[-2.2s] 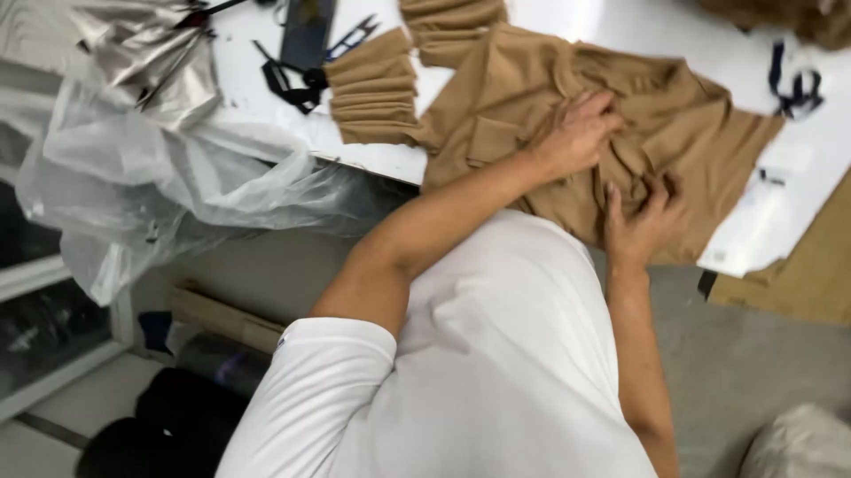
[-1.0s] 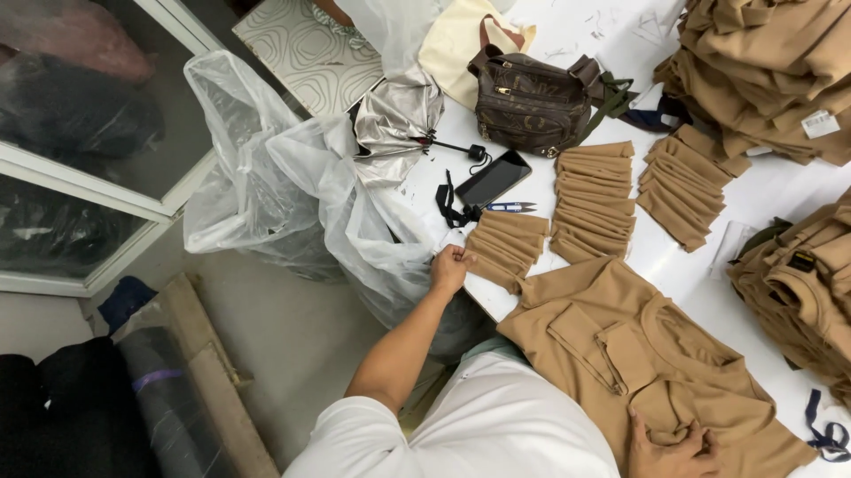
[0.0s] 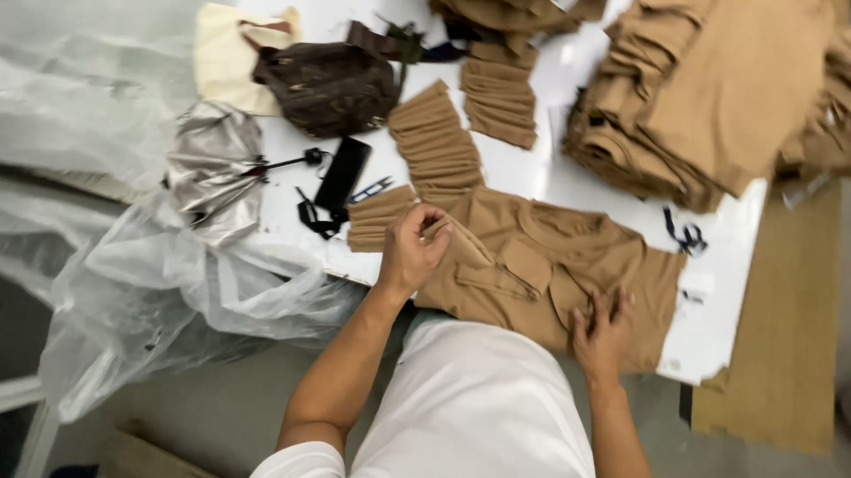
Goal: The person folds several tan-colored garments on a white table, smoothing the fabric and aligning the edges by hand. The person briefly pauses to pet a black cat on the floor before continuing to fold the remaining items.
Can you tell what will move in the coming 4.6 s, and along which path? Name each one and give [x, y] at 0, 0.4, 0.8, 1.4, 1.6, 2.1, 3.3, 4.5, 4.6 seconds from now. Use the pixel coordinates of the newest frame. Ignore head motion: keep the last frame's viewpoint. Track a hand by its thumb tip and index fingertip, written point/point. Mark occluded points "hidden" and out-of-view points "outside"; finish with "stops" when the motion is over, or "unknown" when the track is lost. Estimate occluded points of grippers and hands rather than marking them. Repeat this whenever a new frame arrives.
tan fabric cuff strip: [465, 239] [576, 287] [569, 288] [570, 283] [570, 288] [572, 309] stops
tan fabric cuff strip: hidden hidden hidden hidden hidden hidden [382, 237] [589, 287] [594, 297]
left hand: [450, 228]/[443, 218] [574, 277]/[578, 264] [556, 264]/[550, 257] [557, 255]/[561, 246] [564, 277]/[585, 256] [557, 282]/[575, 246] [359, 220]/[356, 214] [573, 308]/[569, 299] [594, 350]/[587, 332]
right hand: [577, 309]/[596, 291] [562, 306]/[597, 281] [558, 317]/[598, 285] [579, 303]/[598, 283] [578, 302]/[602, 279] [576, 308]/[601, 280] [575, 306]/[594, 311] [592, 319]/[604, 317] [598, 320]/[606, 315]

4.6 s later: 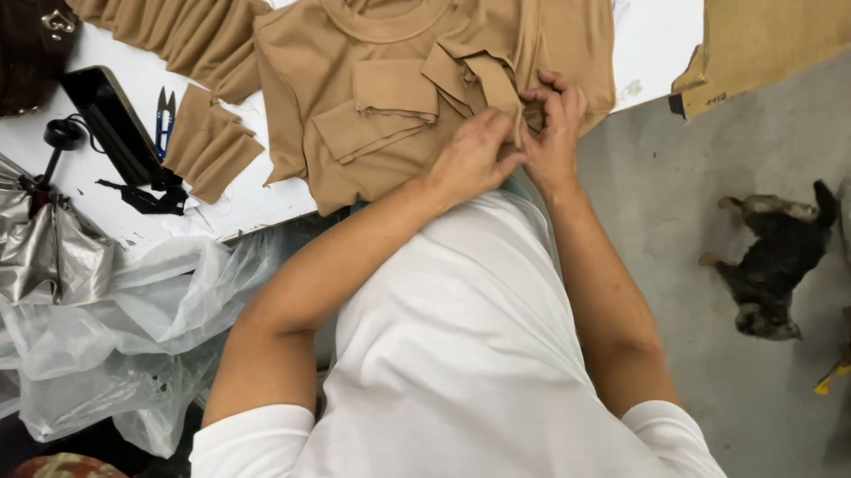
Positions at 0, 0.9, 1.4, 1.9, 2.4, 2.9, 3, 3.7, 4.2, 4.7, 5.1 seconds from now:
tan shirt: [432, 77] [432, 77] [419, 81] [421, 82] [435, 77] [433, 78] [437, 74] [426, 91] [426, 86] [447, 93] [433, 97]
tan fabric cuff strip: [496, 86] [466, 88] [491, 55] [487, 60] [488, 79] [483, 73] [478, 71] [484, 75] [472, 71] [433, 49] [468, 65]
left hand: [525, 155]/[509, 138] [431, 71]/[414, 52] [481, 83]/[480, 42] [482, 101]/[475, 88] [493, 70]/[484, 60] [476, 48]/[470, 39] [454, 45]/[446, 33] [450, 77]/[458, 45] [448, 87]/[426, 55] [408, 38]/[384, 33] [412, 61]/[393, 37]
right hand: [516, 110]/[525, 96] [508, 101]/[518, 85] [515, 40]/[523, 37] [513, 58]/[510, 46] [509, 75]/[511, 51] [515, 76]/[515, 45] [522, 73]/[521, 45] [541, 102]/[541, 89] [491, 103]/[513, 75] [635, 73]/[626, 77] [651, 49]/[630, 50]

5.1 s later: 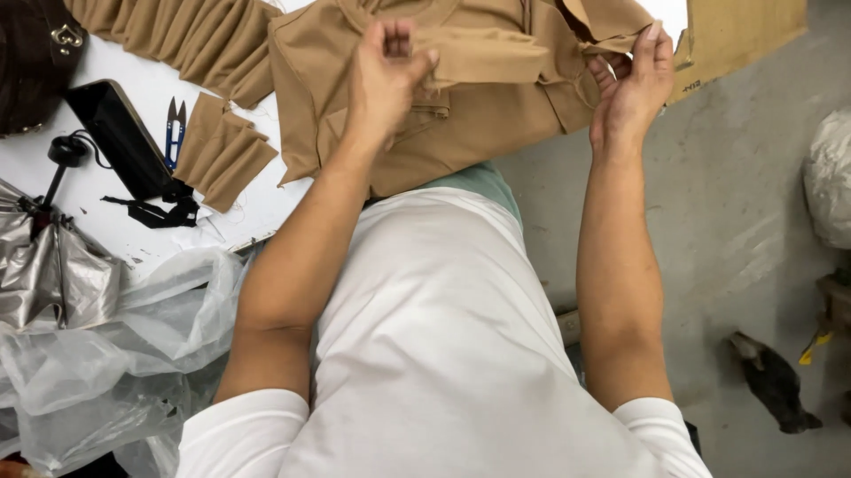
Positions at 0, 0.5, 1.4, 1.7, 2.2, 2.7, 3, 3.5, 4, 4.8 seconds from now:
tan shirt: [452, 86] [434, 80] [362, 92] [364, 83] [729, 36] outside outside outside stops
tan fabric cuff strip: [481, 56] [451, 72] hidden hidden hidden hidden hidden hidden hidden hidden
tan fabric cuff strip: hidden hidden hidden hidden [308, 11] [308, 11] [308, 11] [308, 11] [308, 11] [286, 44]
left hand: [433, 52]/[414, 31] [325, 123]/[304, 103] [279, 133]/[280, 133] [312, 114]/[288, 113] [348, 79]/[341, 67] outside outside outside outside [312, 82]/[300, 66]
right hand: [657, 26]/[635, 30] [596, 90]/[609, 98] [396, 113]/[435, 64] [381, 100]/[377, 82] outside outside outside [669, 109]/[680, 109] outside [545, 23]/outside

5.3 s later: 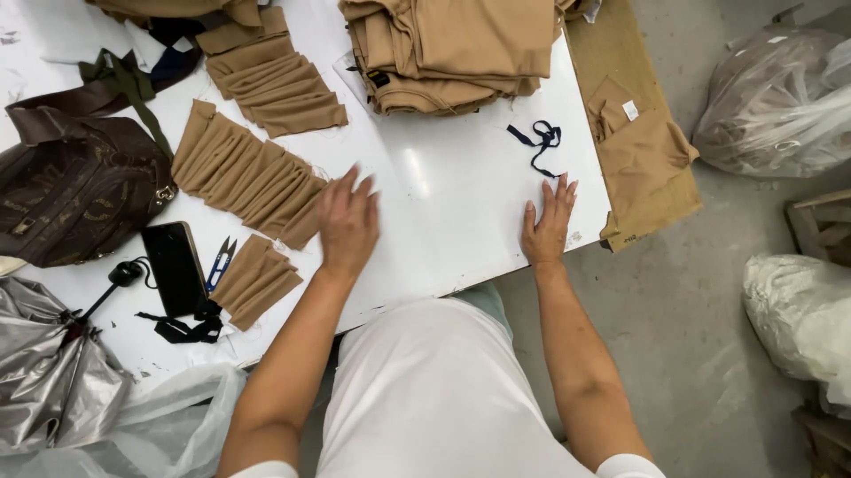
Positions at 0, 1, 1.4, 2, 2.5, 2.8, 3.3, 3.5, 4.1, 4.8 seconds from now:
tan shirt: [472, 33] [491, 10] [490, 1] [495, 192] [440, 202] [433, 208] [433, 209] [433, 216] [455, 223] [474, 220]
left hand: [374, 194]/[371, 178] [428, 30]/[457, 15] [444, 91]/[432, 55] [425, 190]/[425, 159] [397, 239]/[392, 239] [391, 242]/[391, 247] [384, 245]/[390, 250] [415, 253]/[393, 243] [380, 271]/[358, 266] [374, 272]/[347, 270]
right hand: [529, 201]/[544, 180] [592, 96]/[578, 83] [564, 15]/[568, 0] [589, 242]/[584, 199] [485, 280]/[490, 250] [439, 292]/[423, 260] [452, 256]/[444, 256] [532, 210]/[517, 199] [532, 234]/[550, 214] [654, 140]/[639, 136]

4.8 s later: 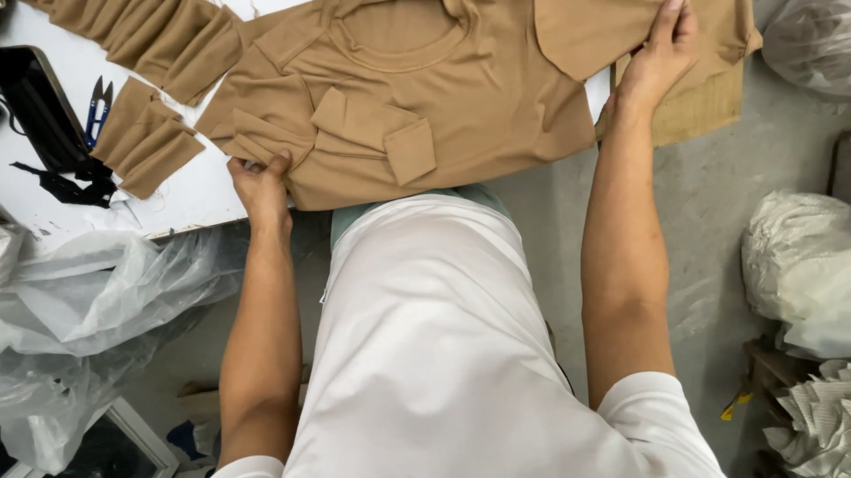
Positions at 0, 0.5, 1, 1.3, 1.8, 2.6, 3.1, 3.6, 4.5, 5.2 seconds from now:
tan shirt: [412, 100] [405, 97] [405, 106] [410, 97] [405, 100] [394, 105] [394, 105] [403, 107] [395, 108] [410, 93]
left hand: [285, 153]/[254, 147] [318, 135]/[307, 119] [476, 80]/[457, 68] [478, 66]/[468, 67] [497, 96]/[500, 73] [477, 49]/[476, 47] [482, 69]/[462, 44] [463, 79]/[462, 55] [471, 46]/[471, 42] [497, 61]/[497, 51]
right hand: outside [491, 104]/[495, 87] [519, 82]/[526, 78] [503, 106]/[522, 83] [592, 63]/[597, 64] [547, 54]/[547, 45] [526, 88]/[548, 27] [525, 115]/[534, 61] [531, 60]/[526, 47] [570, 48]/[536, 36]

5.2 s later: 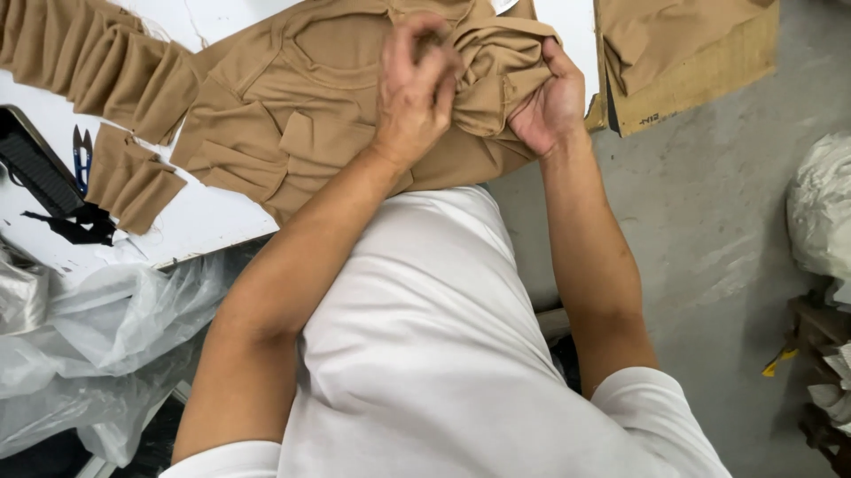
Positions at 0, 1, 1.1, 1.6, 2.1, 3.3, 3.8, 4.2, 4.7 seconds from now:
tan shirt: [372, 106] [363, 104] [364, 105] [366, 102] [367, 105] [347, 106] [347, 108] [350, 109] [346, 116]
left hand: [456, 69]/[453, 59] [493, 114]/[465, 71] [484, 118]/[460, 71] [488, 98]/[500, 34] [487, 66]/[503, 44] [460, 95]/[471, 46] [481, 79]/[498, 12] unknown
right hand: [543, 37]/[504, 25] [524, 81]/[522, 43] [532, 75]/[538, 45] [528, 70]/[532, 34] [533, 57]/[528, 41] [501, 47]/[526, 22] [499, 45]/[497, 48] [530, 50]/[527, 33] [540, 92]/[521, 81]

